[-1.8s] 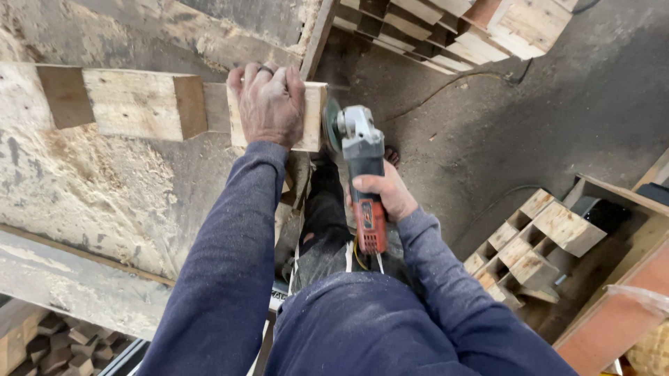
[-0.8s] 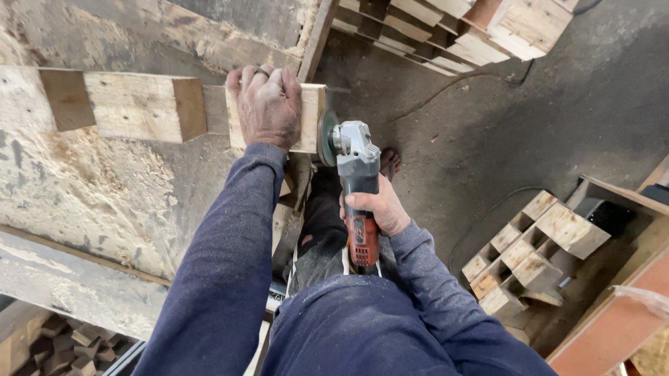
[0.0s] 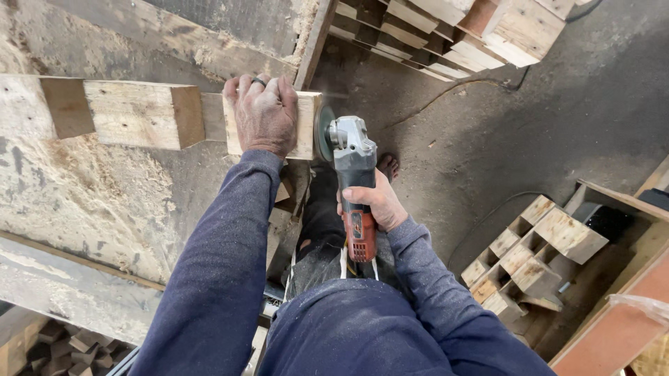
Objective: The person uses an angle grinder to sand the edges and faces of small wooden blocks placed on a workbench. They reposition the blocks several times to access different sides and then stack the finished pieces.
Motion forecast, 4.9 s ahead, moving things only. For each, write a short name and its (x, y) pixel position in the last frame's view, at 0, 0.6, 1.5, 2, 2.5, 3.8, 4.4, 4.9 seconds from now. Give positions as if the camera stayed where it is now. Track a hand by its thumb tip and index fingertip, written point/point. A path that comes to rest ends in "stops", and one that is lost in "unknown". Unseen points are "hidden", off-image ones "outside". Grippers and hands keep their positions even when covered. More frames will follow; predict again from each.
red and grey angle grinder: (355, 180) (357, 162) (357, 158) (357, 166) (355, 172) (357, 177) (357, 187) (359, 178)
right hand: (348, 190)/(344, 175) (348, 178)/(345, 167) (352, 171)/(347, 162) (350, 174)/(347, 163) (348, 181)/(345, 167) (351, 192)/(348, 181) (349, 197)/(342, 185) (354, 185)/(346, 179)

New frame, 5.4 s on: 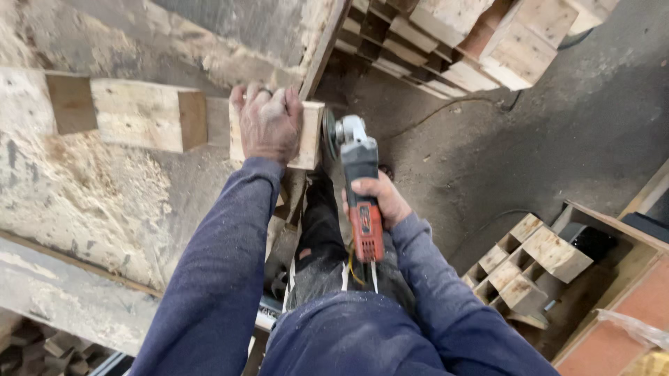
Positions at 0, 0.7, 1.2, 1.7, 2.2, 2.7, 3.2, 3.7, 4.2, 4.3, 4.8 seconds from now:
red and grey angle grinder: (361, 175) (363, 177) (357, 203) (363, 179) (382, 221) (453, 208) (420, 192) (311, 195) (263, 209) (242, 210) (230, 213)
wooden slat with three blocks: (145, 115) (152, 119) (150, 114) (148, 117) (166, 122) (185, 119) stops
left hand: (293, 89)/(289, 105) (295, 90)/(291, 103) (296, 90)/(293, 103) (299, 95)/(292, 107) (319, 100)/(313, 100) (394, 290)/(396, 247) (350, 280)/(350, 233) (250, 282)/(269, 216) (206, 260)/(232, 215) (195, 255)/(214, 213) (196, 220)/(210, 211)
right hand: (358, 190)/(351, 188) (358, 185)/(350, 188) (353, 214)/(347, 199) (359, 193)/(352, 191) (379, 232)/(373, 222) (462, 214)/(439, 202) (404, 213)/(397, 192) (253, 239)/(269, 209) (216, 244)/(232, 207) (195, 254)/(198, 210) (184, 252)/(199, 215)

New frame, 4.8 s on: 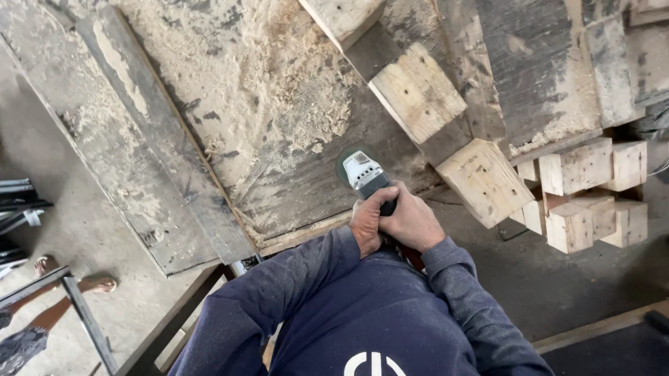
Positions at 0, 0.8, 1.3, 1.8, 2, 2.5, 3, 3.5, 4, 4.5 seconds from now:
red and grey angle grinder: (380, 196) (354, 175) (353, 159) (354, 154) (353, 150) (364, 159) (378, 151) stops
wooden slat with three blocks: (418, 94) (418, 94) (418, 94) (418, 94) (418, 94) (418, 94) (412, 114) (437, 117) (477, 134) (502, 162)
left hand: (390, 191)/(393, 189) (367, 171)/(368, 166) (366, 159)/(366, 151) (370, 154)/(368, 146) (368, 154)/(365, 146) (372, 176)/(359, 188) (441, 63)/(393, 52) (433, 80)/(430, 71) (481, 120)/(486, 105) (476, 41)/outside
right hand: (373, 214)/(390, 188) (349, 192)/(363, 160) (347, 178)/(363, 144) (350, 172)/(366, 144) (346, 172)/(362, 143) (384, 185)/(394, 153) (518, 191)/(513, 186) (441, 241)/(494, 227) (500, 249)/(525, 234) (538, 238)/(522, 219)

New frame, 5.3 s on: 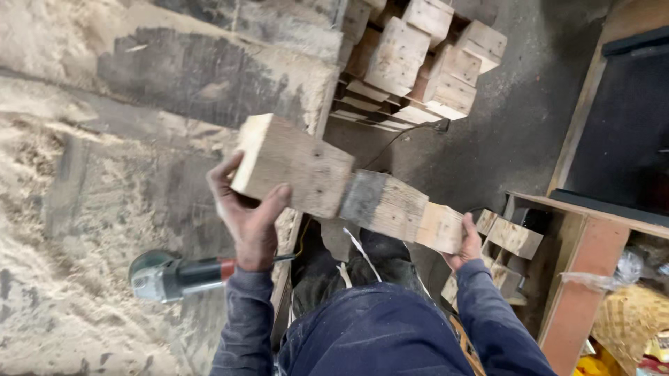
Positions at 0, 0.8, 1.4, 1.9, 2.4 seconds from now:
wooden slat with three blocks: (393, 208) (467, 92) (427, 70) (421, 70) (421, 70)
left hand: (284, 189)/(241, 158) (364, 66)/(344, 62) (351, 62)/(338, 76) (387, 145)/(376, 150) (438, 150)/(459, 124)
right hand: (470, 213)/(448, 211) (541, 132)/(526, 137) (492, 118)/(496, 115) (472, 131)/(492, 123) (472, 105)/(442, 112)

